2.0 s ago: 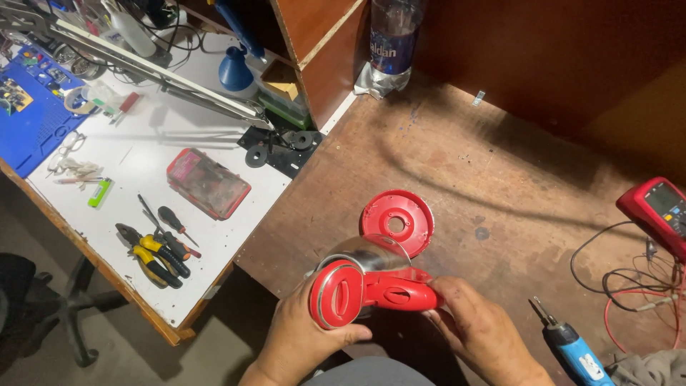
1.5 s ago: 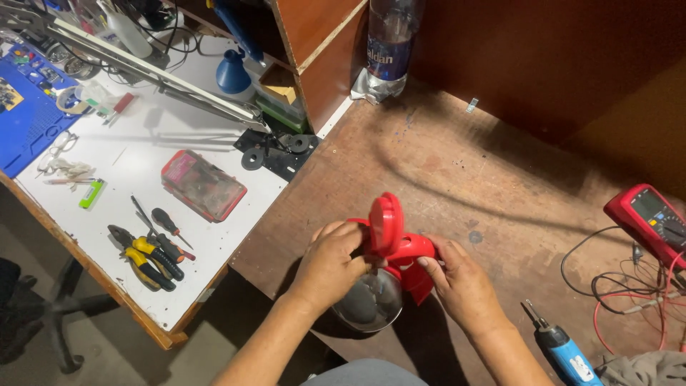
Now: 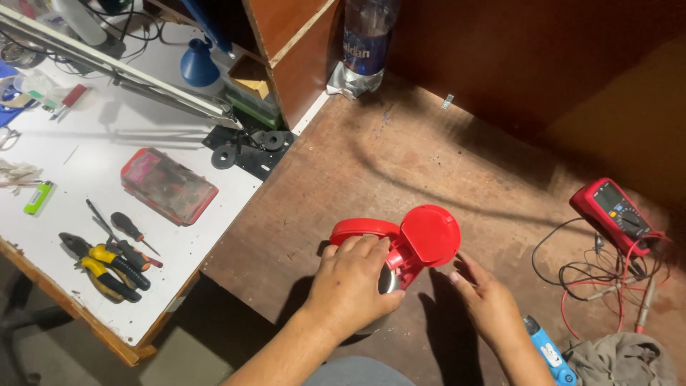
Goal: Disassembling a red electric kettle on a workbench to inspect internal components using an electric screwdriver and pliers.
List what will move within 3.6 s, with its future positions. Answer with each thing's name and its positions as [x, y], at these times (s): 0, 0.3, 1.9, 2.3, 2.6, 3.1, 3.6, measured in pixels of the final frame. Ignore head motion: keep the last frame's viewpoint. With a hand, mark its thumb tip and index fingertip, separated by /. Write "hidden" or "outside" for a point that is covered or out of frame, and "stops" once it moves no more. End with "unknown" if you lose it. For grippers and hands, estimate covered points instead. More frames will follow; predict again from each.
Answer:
steel electric kettle with red handle: [367, 285] [374, 273] [378, 295] [380, 297] [379, 295] [367, 287] [366, 286]
red hinged kettle lid: [430, 235] [429, 230] [449, 271] [459, 279] [460, 271] [470, 259] [480, 269]
blue electric screwdriver: [549, 354] [540, 346] hidden hidden hidden [480, 371] [474, 312]
curved red handle cover: [362, 226] [368, 221] [441, 273] [445, 276] [449, 276] [440, 266] [435, 258]
left hand: [402, 296]/[387, 240] [413, 304]/[389, 245] [441, 334]/[434, 303] [457, 346]/[440, 299] [458, 343]/[439, 303] [447, 335]/[423, 290] [445, 297]/[423, 288]
right hand: [456, 278]/[458, 261] [532, 366]/[555, 366] unknown

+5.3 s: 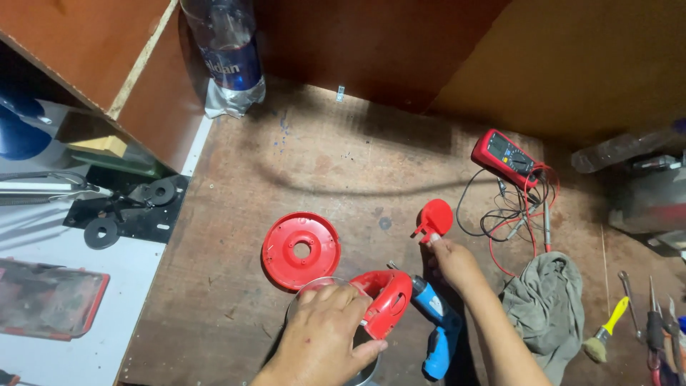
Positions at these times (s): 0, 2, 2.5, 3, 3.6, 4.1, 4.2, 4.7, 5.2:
steel electric kettle with red handle: [332, 322] [332, 328] [330, 328] [334, 327] [337, 331] [340, 334] [340, 335] [343, 334] [365, 326]
blue electric screwdriver: [437, 316] hidden [467, 372] [471, 369] outside outside outside outside hidden
curved red handle cover: [392, 287] [401, 285] [402, 283] stops
left hand: [383, 351]/[367, 304] [393, 342]/[382, 312] [396, 337]/[384, 313] [396, 336]/[383, 315] [397, 338]/[379, 319] [398, 340]/[379, 315] [399, 340]/[380, 312] [394, 335]/[400, 293] [381, 303]/[385, 291]

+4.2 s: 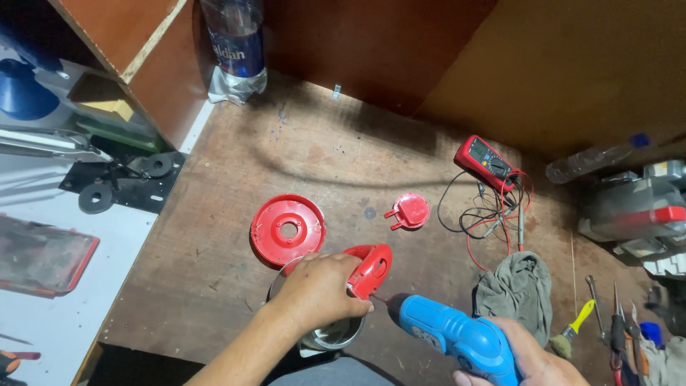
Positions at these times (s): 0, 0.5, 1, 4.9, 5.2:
steel electric kettle with red handle: [315, 303] [319, 300] [343, 291] [311, 292] [308, 290]
curved red handle cover: [379, 258] [369, 254] [360, 261] [395, 249] [394, 249]
left hand: [370, 310]/[355, 285] [366, 305]/[374, 265] [355, 270]/[360, 263] [388, 295]/[364, 276] [368, 285]/[372, 273]
right hand: [455, 371]/[470, 323] [475, 358]/[482, 316] unknown

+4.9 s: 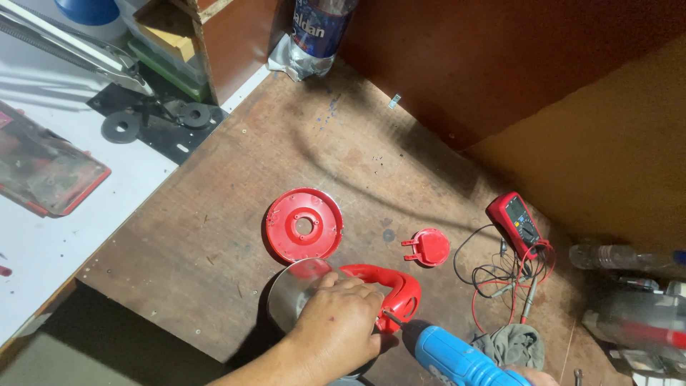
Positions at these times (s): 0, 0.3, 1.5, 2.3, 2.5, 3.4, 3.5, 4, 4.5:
steel electric kettle with red handle: [316, 309] [318, 310] [330, 317] [355, 286] [355, 286] [322, 307] [320, 305] [313, 307] [325, 308]
blue electric screwdriver: hidden hidden hidden hidden [418, 334] [459, 356] stops
curved red handle cover: [403, 284] [404, 285] [390, 287] [364, 300] [364, 300] [430, 293] [443, 270] [421, 283] [421, 283]
small red switch button: hidden hidden hidden hidden hidden [353, 320] [346, 317] [328, 310] [339, 316]
left hand: [393, 338]/[375, 309] [379, 324]/[386, 312] [379, 312]/[360, 313] [354, 184]/[347, 186] [376, 198]/[363, 192] [340, 358]/[348, 307] [329, 354]/[336, 304] [315, 351]/[316, 285] [345, 329]/[345, 303]

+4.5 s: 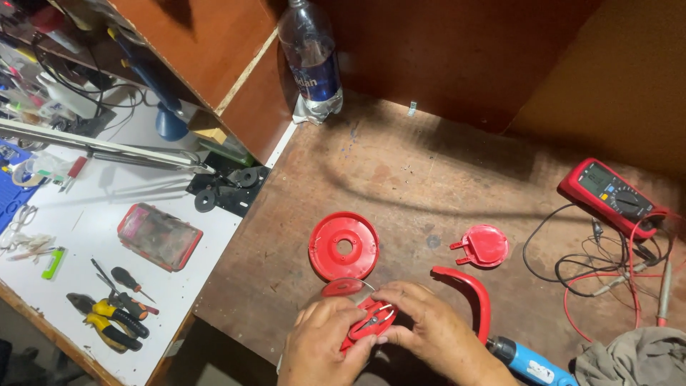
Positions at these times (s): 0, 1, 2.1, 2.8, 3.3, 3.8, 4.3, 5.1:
steel electric kettle with red handle: [345, 317] [344, 318] [340, 336] [345, 339] [347, 339] [346, 340] [345, 339] [338, 340]
small red switch button: [364, 325] [366, 334] [336, 311] [348, 315] [349, 315] [346, 317] stops
left hand: [372, 337]/[367, 312] [378, 353]/[369, 325] [349, 317]/[342, 301] [359, 320]/[351, 302] [361, 320]/[351, 302] [358, 321]/[349, 302] stops
right hand: [376, 338]/[372, 298] [391, 334]/[392, 327] [381, 322]/[375, 321] [393, 349]/[382, 327] [389, 349]/[384, 328] [395, 348]/[377, 321] [395, 339]/[378, 323] [379, 345]/[372, 323]

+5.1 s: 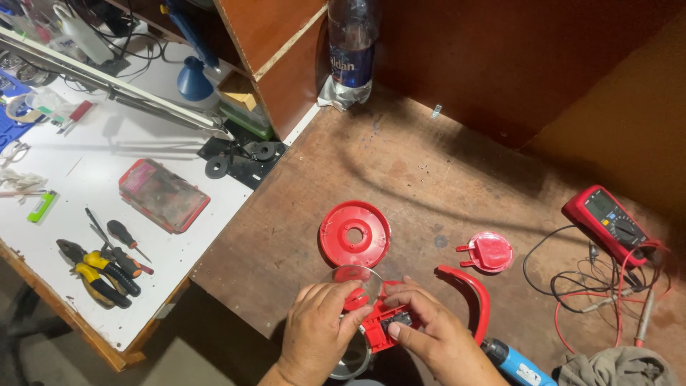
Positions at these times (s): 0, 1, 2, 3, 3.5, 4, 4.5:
small red switch button: [356, 299] [278, 292] [253, 298] [272, 310] [267, 300] stops
left hand: [371, 308]/[360, 285] [260, 288]/[295, 286] [241, 290]/[271, 290] [277, 320]/[283, 308] [270, 306]/[269, 290] [272, 308]/[272, 290] [274, 314]/[270, 294]
right hand: [389, 330]/[382, 309] [392, 324]/[386, 297] [409, 330]/[402, 297] [399, 331]/[393, 299] [405, 328]/[397, 301] stops

